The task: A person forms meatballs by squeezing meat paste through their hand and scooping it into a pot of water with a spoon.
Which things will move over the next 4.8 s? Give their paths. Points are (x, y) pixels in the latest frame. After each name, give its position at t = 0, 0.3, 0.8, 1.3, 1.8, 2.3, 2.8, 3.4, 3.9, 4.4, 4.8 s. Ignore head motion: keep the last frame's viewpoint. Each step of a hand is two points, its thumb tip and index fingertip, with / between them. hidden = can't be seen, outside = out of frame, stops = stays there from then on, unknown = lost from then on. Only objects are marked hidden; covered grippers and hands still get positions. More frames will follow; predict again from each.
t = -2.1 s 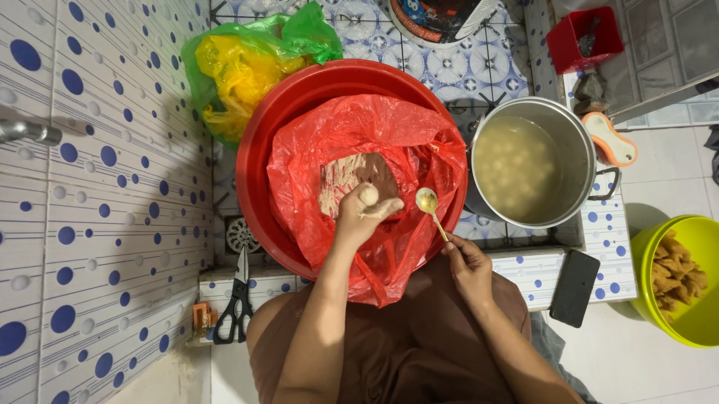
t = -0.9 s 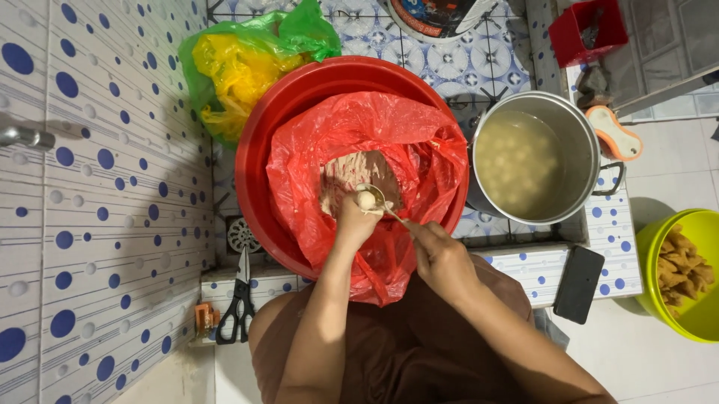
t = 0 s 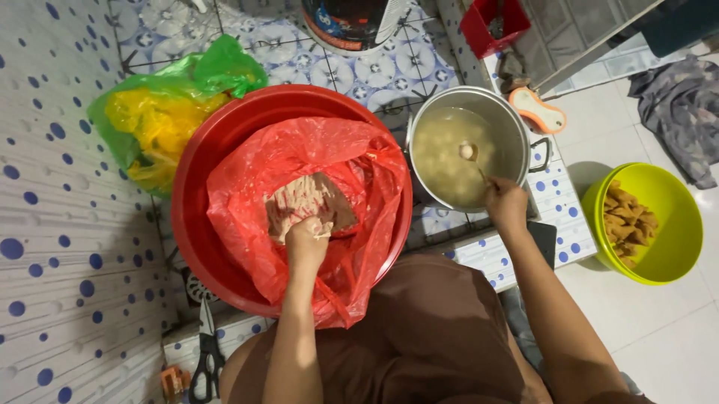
metal spoon: (477, 166) (483, 158) (412, 188) (346, 236) (351, 238) (340, 248) (339, 252) (332, 252) (323, 260) (321, 250) (322, 245)
left hand: (329, 226)/(324, 232) (330, 226)/(324, 235) (332, 219)/(325, 227) (325, 223)/(312, 212) (313, 212)/(319, 213) (313, 207)/(315, 232) (288, 207)/(295, 228) (274, 210)/(277, 237) (272, 217)/(279, 218) (283, 218)/(296, 225) (298, 218)/(307, 221)
right hand: (489, 186)/(487, 181) (496, 179)/(491, 171) (443, 217)/(436, 219) (378, 266)/(365, 256) (385, 265)/(375, 256) (381, 268)/(364, 261) (365, 274)/(357, 264) (359, 280)/(348, 269) (351, 292)/(336, 277) (364, 274)/(346, 261) (366, 268)/(347, 258)

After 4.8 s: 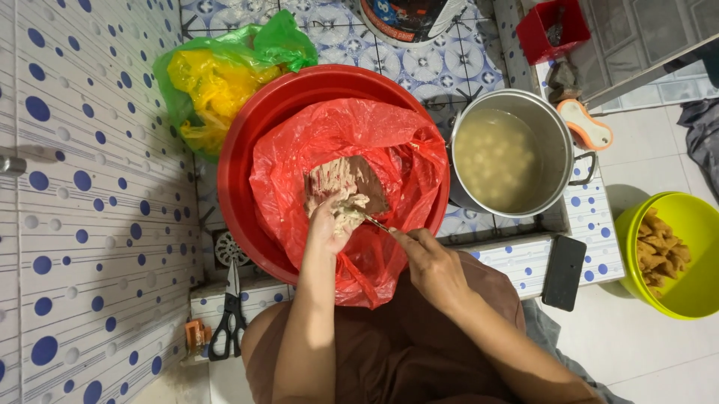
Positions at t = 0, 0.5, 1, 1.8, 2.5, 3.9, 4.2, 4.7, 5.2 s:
metal spoon: (368, 219) (377, 217) (363, 222) (411, 203) (415, 199) (409, 202) stops
left hand: (337, 195)/(345, 198) (317, 180)/(327, 187) (326, 192)/(333, 197) (366, 194)/(354, 187) (366, 190)/(369, 195) (382, 205)/(365, 213) (377, 196)/(370, 202) (385, 206)/(366, 213) (378, 210)/(366, 203)
right hand: (408, 246)/(391, 235) (418, 245)/(401, 233) (401, 247)/(383, 233) (430, 236)/(422, 223) (429, 230)/(424, 217) stops

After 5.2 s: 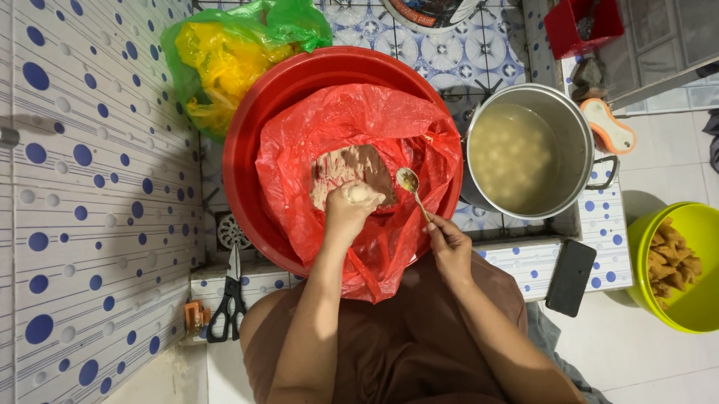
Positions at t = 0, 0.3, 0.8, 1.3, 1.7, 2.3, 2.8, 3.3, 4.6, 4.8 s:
metal spoon: (416, 195) (416, 196) (416, 195) (417, 195) (388, 188) (378, 204) (466, 177) (528, 147) (376, 207) (376, 207)
pale meatball: (357, 192) (357, 190) (358, 194) (354, 192) (357, 196) (359, 196) (452, 157) (516, 139) hidden hidden
left hand: (383, 200)/(371, 192) (389, 194)/(368, 194) (383, 198)/(370, 194) (383, 189)/(374, 188) (382, 201)/(368, 194) (372, 207)/(365, 200) (369, 197)/(365, 202) (370, 198)/(365, 206) (321, 160)/(326, 197) (322, 156)/(326, 192)
right hand: (430, 225)/(427, 214) (430, 225)/(427, 214) (431, 225)/(427, 214) (432, 227)/(429, 215) (417, 220)/(405, 206) (405, 232)/(393, 220) (484, 208)/(474, 212) (539, 172)/(533, 164) (398, 236)/(390, 225) (399, 240)/(390, 224)

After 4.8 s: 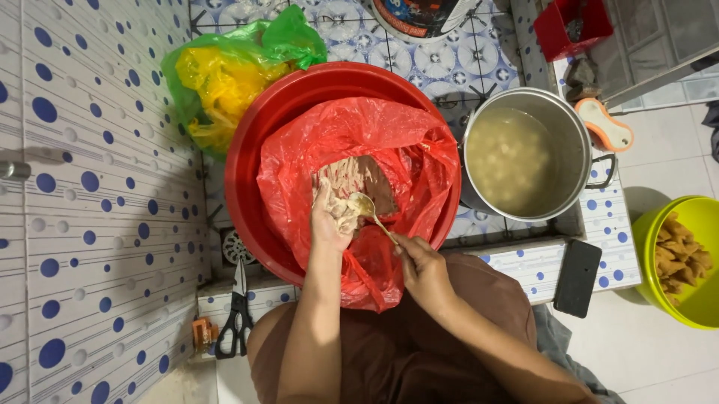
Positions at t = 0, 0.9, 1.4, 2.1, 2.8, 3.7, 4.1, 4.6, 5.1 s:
metal spoon: (375, 219) (374, 223) (403, 228) (448, 205) (446, 201) (442, 204) (440, 211) (432, 210) (432, 212)
left hand: (321, 172)/(325, 207) (334, 181)/(362, 197) (345, 186)/(348, 190) (372, 188)/(375, 174) (369, 186)/(373, 184) (339, 195)/(343, 212) (361, 289)/(353, 296) (393, 322)/(400, 320) (430, 348)/(412, 337)
right hand: (401, 250)/(391, 235) (410, 247)/(395, 236) (432, 270)/(423, 248) (455, 243)/(452, 229) (456, 238)/(452, 224) (449, 236)/(446, 224) (447, 241)/(443, 229) stops

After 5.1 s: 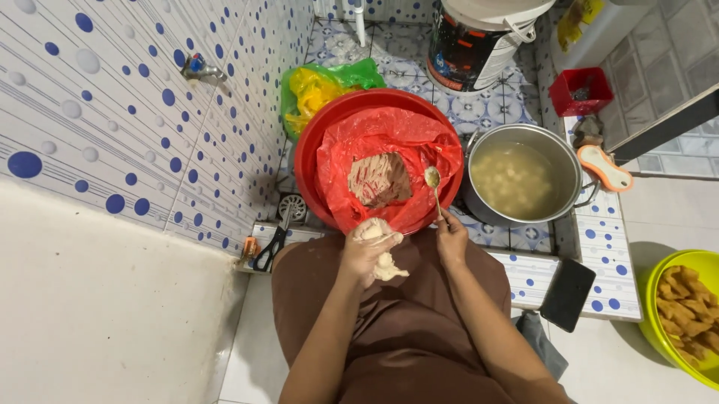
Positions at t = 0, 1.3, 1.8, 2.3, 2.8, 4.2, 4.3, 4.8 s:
metal spoon: (436, 192) (437, 192) (439, 195) (438, 196) (436, 196) (429, 183) (419, 174) (389, 150)
left hand: (404, 239)/(394, 231) (391, 162)/(384, 157) (394, 161)/(381, 165) (389, 168)/(380, 170) (394, 165)/(386, 161) (386, 163)/(383, 167) (394, 165)/(386, 161) (392, 174)/(382, 172)
right hand: (441, 218)/(440, 208) (441, 217)/(441, 209) (443, 220)/(443, 212) (442, 221)/(442, 214) (441, 221)/(441, 213) (438, 208)/(435, 199) (431, 196)/(428, 186) (413, 166)/(403, 159)

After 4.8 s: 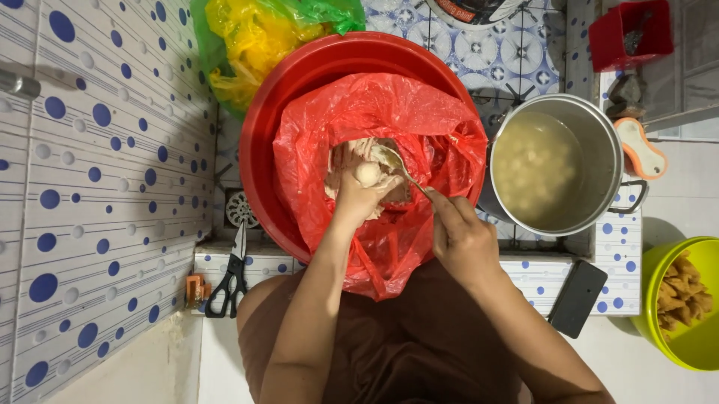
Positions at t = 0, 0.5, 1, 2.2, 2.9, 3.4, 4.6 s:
metal spoon: (406, 173) (390, 186) (495, 184) (583, 145) (526, 207) (512, 199) (505, 197)
pale meatball: (367, 173) (370, 175) (483, 162) (561, 135) hidden hidden hidden
left hand: (398, 182)/(383, 176) (386, 186)/(377, 176) (385, 179)/(378, 181) (384, 176)/(378, 179) (381, 189)/(372, 176) (387, 177)/(368, 170) (394, 156)/(384, 145)
right hand: (443, 205)/(428, 193) (422, 218)/(408, 207) (512, 219)/(503, 216) (583, 169)/(582, 156) (517, 241)/(512, 231) (506, 233)/(499, 221) (499, 234)/(495, 223)

